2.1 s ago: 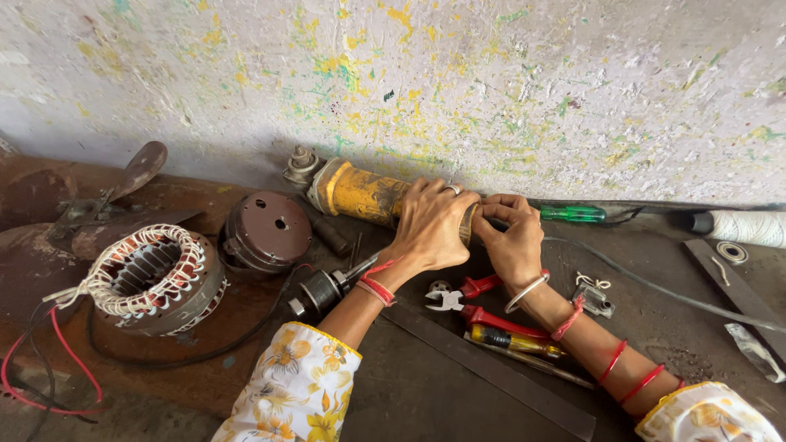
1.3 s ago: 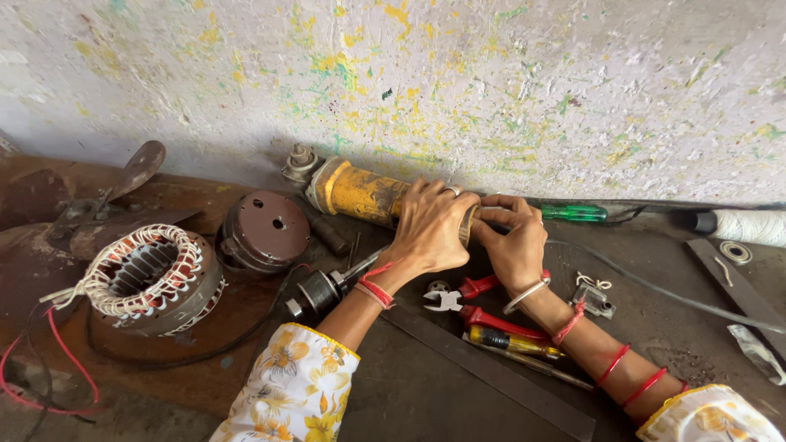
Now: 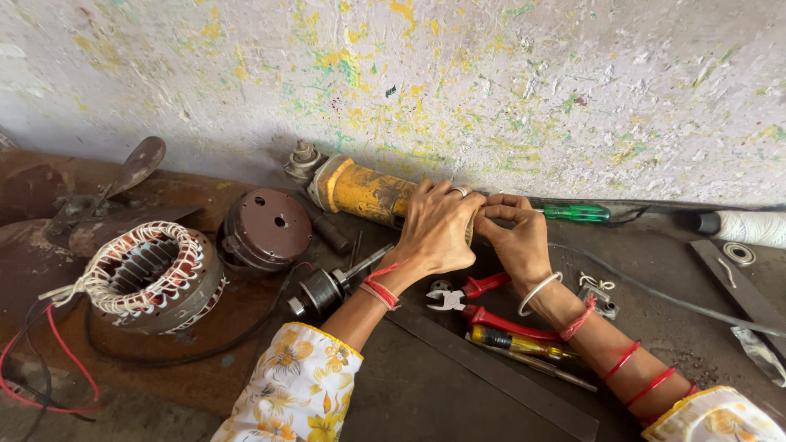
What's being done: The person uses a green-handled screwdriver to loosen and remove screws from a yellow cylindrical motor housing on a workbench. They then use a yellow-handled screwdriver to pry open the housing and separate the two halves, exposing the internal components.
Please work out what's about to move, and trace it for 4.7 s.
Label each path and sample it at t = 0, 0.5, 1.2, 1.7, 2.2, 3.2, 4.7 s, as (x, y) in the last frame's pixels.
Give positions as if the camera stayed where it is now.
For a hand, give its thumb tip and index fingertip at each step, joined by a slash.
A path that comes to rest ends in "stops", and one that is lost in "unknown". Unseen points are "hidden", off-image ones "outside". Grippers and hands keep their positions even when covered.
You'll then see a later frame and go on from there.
green-handled screwdriver: (558, 212) (558, 212) (555, 209) (558, 204) (554, 237) (565, 240) (569, 233)
left hand: (460, 240)/(476, 205) (458, 243)/(474, 204) (402, 224)/(421, 183) (434, 245)/(464, 189) (453, 238)/(472, 200) (438, 228)/(464, 192) (445, 228)/(468, 195)
right hand: (476, 221)/(478, 213) (479, 230)/(480, 216) (556, 212)/(548, 200) (554, 210)/(566, 200) (549, 242)/(561, 223) (552, 251)/(560, 230) (544, 248)/(550, 218)

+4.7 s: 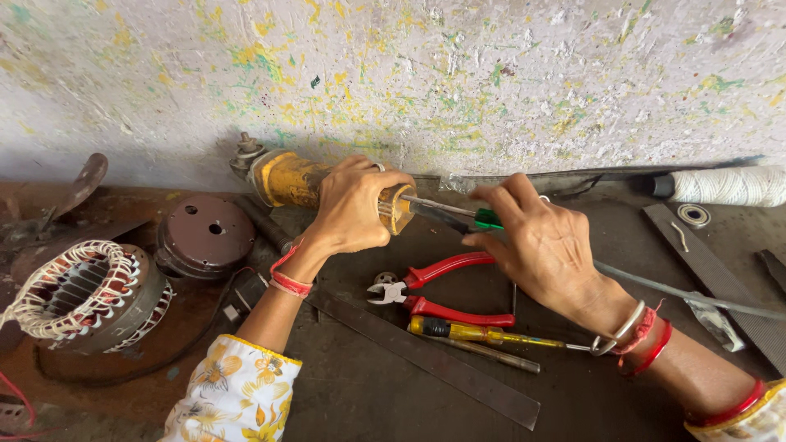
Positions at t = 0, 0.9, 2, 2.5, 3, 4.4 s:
yellow angle grinder: (316, 185) (334, 203) (309, 176) (378, 95) (379, 78) (332, 90)
green-handled screwdriver: (483, 217) (491, 260) stops
left hand: (385, 221)/(405, 186) (344, 175)/(343, 130) (307, 161)/(299, 148) (396, 81)/(350, 53) (393, 75)/(381, 35) (335, 68)/(313, 49)
right hand: (477, 234)/(481, 203) (451, 228)/(447, 200) (351, 231)/(361, 164) (424, 222)/(413, 158) (421, 220)/(409, 188) (400, 200)/(400, 166)

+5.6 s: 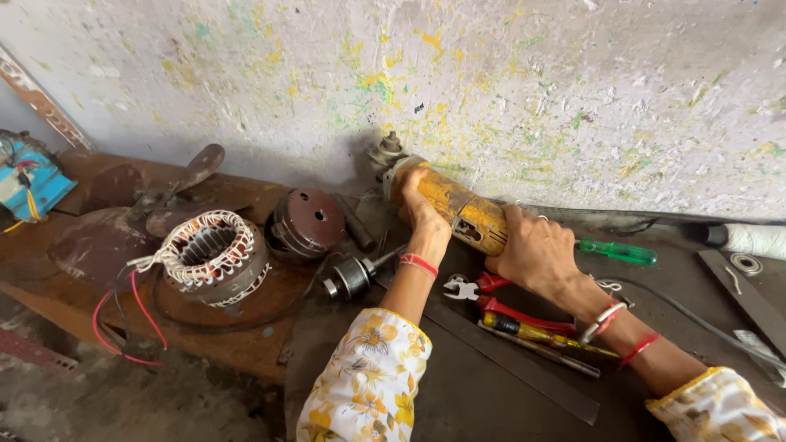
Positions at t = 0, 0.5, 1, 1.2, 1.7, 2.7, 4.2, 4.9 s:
yellow angle grinder: (446, 203) (448, 203) (480, 198) (485, 212) (476, 219) (496, 210) (486, 217) (473, 215)
yellow-handled screwdriver: (550, 339) (550, 339) (550, 339) (550, 339) (550, 339) (579, 307) (564, 158) (497, 208)
left hand: (422, 167)/(424, 174) (426, 172)/(426, 170) (419, 173)/(429, 174) (417, 178)/(420, 175) (396, 188)/(418, 182) (487, 192)/(449, 155) (480, 242)/(485, 193) (488, 240)/(479, 200)
right hand: (492, 262)/(509, 212) (506, 254)/(506, 204) (544, 230)/(529, 200) (544, 233)/(536, 224) (579, 195)/(571, 187) (540, 290)/(533, 279) (601, 134)/(627, 100) (486, 229)/(481, 204)

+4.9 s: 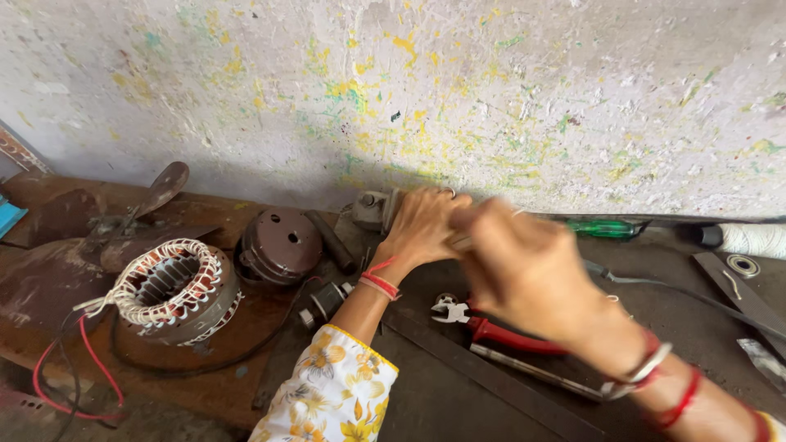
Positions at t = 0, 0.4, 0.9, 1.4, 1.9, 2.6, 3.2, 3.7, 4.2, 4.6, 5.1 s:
yellow angle grinder: (457, 226) (466, 229) (462, 228) (459, 229) (465, 227) (462, 230) (463, 230) (460, 249) (465, 230) (467, 224) (468, 223)
yellow-handled screwdriver: (479, 233) (445, 242) (560, 181) (530, 188) (409, 213) (521, 154) (587, 209) (605, 252) (624, 227) (617, 203) (604, 196)
left hand: (474, 253)/(462, 210) (471, 234)/(465, 192) (446, 255)/(452, 203) (444, 253)/(450, 210) (446, 217)/(451, 203) (447, 252)/(447, 212) (447, 253)/(448, 208) (441, 274)/(449, 223) (449, 250)/(460, 213) (466, 253)/(463, 201) (470, 251)/(466, 197)
right hand: (469, 254)/(460, 228) (406, 283)/(386, 258) (599, 145)/(622, 130) (527, 159)/(542, 140) (347, 214)/(340, 201) (519, 121)/(534, 88) (619, 160)/(618, 165) (626, 237)/(624, 223) (648, 235)/(632, 221) (646, 214)/(641, 192) (637, 201)/(643, 173)

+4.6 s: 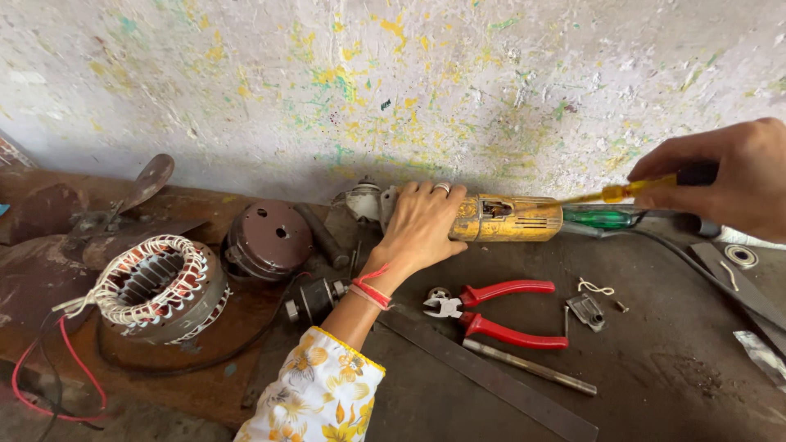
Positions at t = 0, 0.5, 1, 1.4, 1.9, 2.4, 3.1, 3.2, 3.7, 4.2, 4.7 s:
yellow-handled screwdriver: (615, 193) (603, 186) (573, 173) (556, 180) (491, 143) (472, 140) (503, 142) (551, 128) (579, 268) (534, 260) (534, 260)
left hand: (460, 246)/(456, 192) (463, 243)/(459, 188) (463, 244)/(462, 190) (458, 243)/(458, 189) (459, 245)/(462, 189) (486, 248)/(458, 200) (484, 247)/(456, 202) (482, 246)/(456, 201) (477, 248)/(463, 196) (428, 164)/(416, 147) (347, 167)/(351, 171)
right hand: (646, 205)/(640, 182) (636, 192)/(643, 162) (602, 161)/(617, 133) (575, 165)/(584, 143) (465, 130)/(481, 125) (434, 111)/(461, 144) (471, 100)/(486, 124) (545, 54)/(556, 88) (472, 294)/(506, 281) (483, 280)/(505, 256) (509, 245)/(522, 186)

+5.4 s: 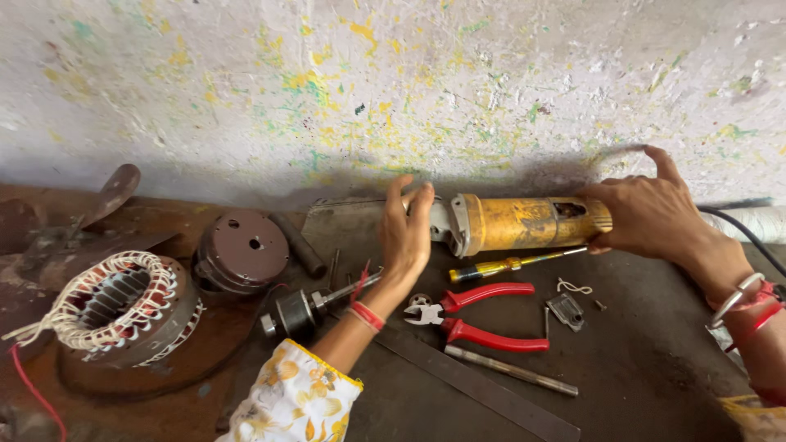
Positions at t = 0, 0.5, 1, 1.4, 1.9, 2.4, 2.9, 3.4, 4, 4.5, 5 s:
yellow angle grinder: (510, 223) (513, 224) (509, 230) (515, 239) (513, 233) (513, 222) (527, 219) stops
red-handled cutting pliers: (454, 316) (454, 316) (454, 316) (454, 316) (454, 316) (454, 316) (454, 316) (454, 316) (462, 314) (435, 313) (435, 312)
long thin screw: (547, 323) (547, 323) (547, 323) (547, 323) (547, 323) (547, 323) (547, 323) (550, 325) (602, 307) (641, 293) hidden
left hand: (427, 188)/(409, 180) (418, 192)/(417, 189) (424, 216)/(414, 199) (442, 217)/(435, 194) (453, 247)/(439, 180) (451, 245)/(441, 194) (473, 241)/(475, 200) (525, 304)/(524, 291) (498, 296)/(501, 289) (503, 281)/(484, 268) (473, 219)/(425, 172)
right hand: (594, 251)/(578, 196) (556, 224)/(558, 208) (522, 236)/(541, 179) (540, 276)/(538, 205) (558, 267)/(532, 198) (569, 236)/(550, 197) (598, 309)/(601, 305) (555, 322)/(551, 312) (589, 294)/(597, 290) (636, 291)/(640, 285) (573, 324)/(577, 305)

